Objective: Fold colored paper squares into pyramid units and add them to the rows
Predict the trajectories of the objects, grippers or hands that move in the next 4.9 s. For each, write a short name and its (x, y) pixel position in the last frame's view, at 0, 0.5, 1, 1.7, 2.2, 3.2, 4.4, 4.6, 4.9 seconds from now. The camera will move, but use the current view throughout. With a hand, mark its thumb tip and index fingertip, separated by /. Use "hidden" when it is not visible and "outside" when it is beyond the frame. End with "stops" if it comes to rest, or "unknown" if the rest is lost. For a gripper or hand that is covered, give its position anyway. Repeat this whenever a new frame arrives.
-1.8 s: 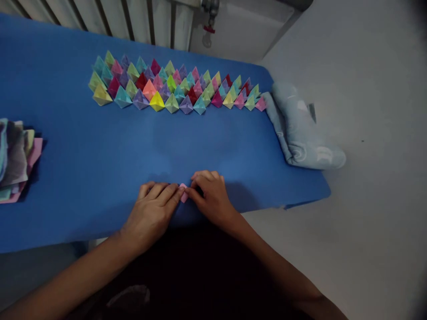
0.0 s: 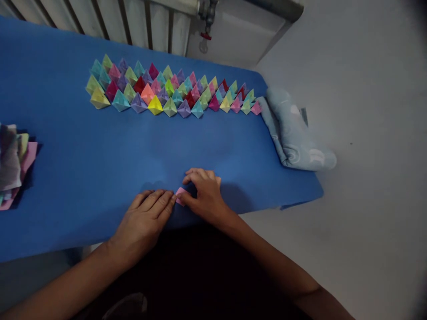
pink origami pyramid unit: (179, 196) (181, 197) (183, 192) (185, 187) (186, 182) (185, 189) stops
left hand: (159, 210)/(178, 199) (182, 189)/(182, 192) (184, 195)/(175, 193) (182, 189)/(183, 191) (184, 184)/(182, 188) (182, 194)/(184, 192) (184, 185)/(179, 192) (184, 185)/(179, 193) (184, 186)/(183, 189)
right hand: (179, 191)/(183, 184) (181, 193)/(184, 178) (203, 191)/(200, 183) (187, 188)/(180, 188) (188, 183)/(185, 183) (193, 193)/(189, 193) (191, 184)/(192, 189) stops

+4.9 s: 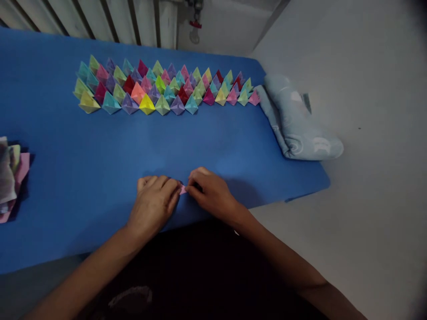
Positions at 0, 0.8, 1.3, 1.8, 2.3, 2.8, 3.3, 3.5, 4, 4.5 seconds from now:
left hand: (180, 188)/(179, 190) (165, 206)/(181, 193) (166, 205)/(180, 193) (165, 205)/(181, 193) (163, 207)/(179, 195) (163, 207)/(180, 195) (163, 207)/(178, 196) (162, 201)/(173, 192) (178, 187)/(181, 186) (183, 188)/(185, 190)

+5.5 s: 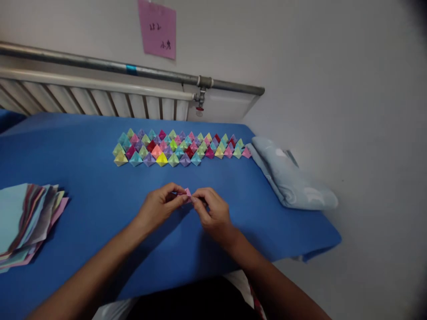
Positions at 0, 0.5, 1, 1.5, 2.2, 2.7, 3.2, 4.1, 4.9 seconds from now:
pink origami pyramid unit: (187, 196) (181, 176) (175, 178) (171, 180) (172, 184) (175, 188) (176, 188) (172, 182) (178, 184)
left hand: (188, 196)/(187, 195) (182, 173)/(178, 175) (177, 179)/(174, 180) (171, 178)/(170, 176) (173, 182)/(174, 175) (174, 185)/(178, 179) (176, 182)/(177, 182) (170, 178)/(170, 174) (173, 183)/(177, 183)
right hand: (194, 198)/(191, 200) (186, 171)/(185, 175) (182, 178)/(178, 181) (177, 180)/(174, 184) (179, 179)/(178, 180) (178, 183)/(176, 187) (178, 182)/(178, 185) (173, 184)/(175, 177) (180, 185)/(173, 177)

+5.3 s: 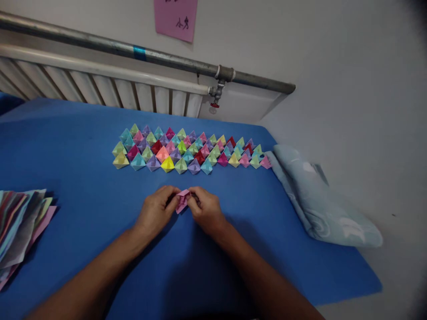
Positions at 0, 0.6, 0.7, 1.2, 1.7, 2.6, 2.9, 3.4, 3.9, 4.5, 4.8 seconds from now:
pink origami pyramid unit: (183, 200) (181, 204) (183, 204) (185, 202) (183, 204) (184, 205) (184, 205) (185, 205) (188, 201) (188, 201) (187, 212)
left hand: (178, 195)/(183, 196) (180, 194)/(184, 195) (181, 195)/(185, 196) (183, 197)/(185, 195) (171, 199)/(176, 202) (174, 210)/(184, 211) (178, 200)/(175, 200) (182, 201)/(177, 205) (178, 195)/(178, 192) (173, 191)/(175, 189) (177, 193)/(178, 194)
right hand: (188, 195)/(183, 195) (188, 198)/(181, 199) (188, 198)/(181, 200) (187, 195)/(186, 202) (199, 203)/(188, 205) (197, 208)/(182, 209) (190, 200)/(187, 198) (186, 197)/(185, 200) (198, 201)/(194, 204) (197, 209)/(191, 213) (197, 206)/(193, 216)

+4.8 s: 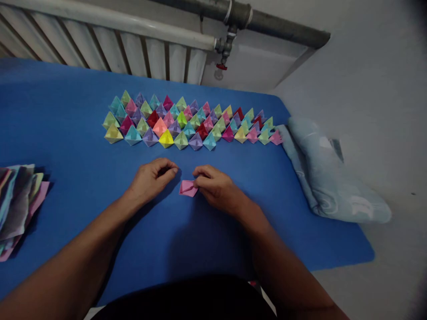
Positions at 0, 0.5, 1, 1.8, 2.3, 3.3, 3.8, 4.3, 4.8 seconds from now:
pink origami pyramid unit: (188, 188) (190, 190) (189, 194) (188, 194) (190, 192) (186, 194) (190, 185) (225, 144) (223, 142)
left hand: (177, 169)/(178, 171) (184, 182)/(185, 183) (186, 188)/(183, 192) (185, 190)/(181, 194) (189, 193)/(182, 194) (173, 177)/(171, 181) stops
right hand: (199, 183)/(194, 193) (199, 188)/(197, 185) (193, 187)/(191, 192) (193, 187)/(191, 184) (196, 190)/(193, 186) (190, 213)/(190, 212) (197, 194)/(198, 200) (230, 148)/(226, 151) (228, 147)/(223, 147)

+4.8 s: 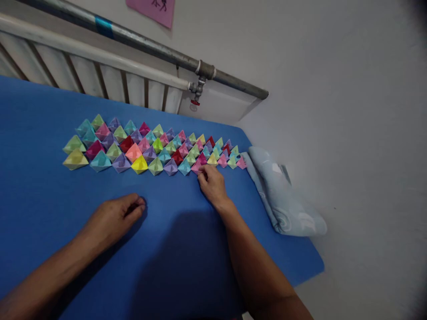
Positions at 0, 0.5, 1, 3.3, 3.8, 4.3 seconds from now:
right hand: (201, 172)/(197, 172) (200, 174)/(199, 170) (201, 175)/(200, 170) (209, 213)/(203, 213) (202, 214)/(200, 211) (200, 216)/(200, 212)

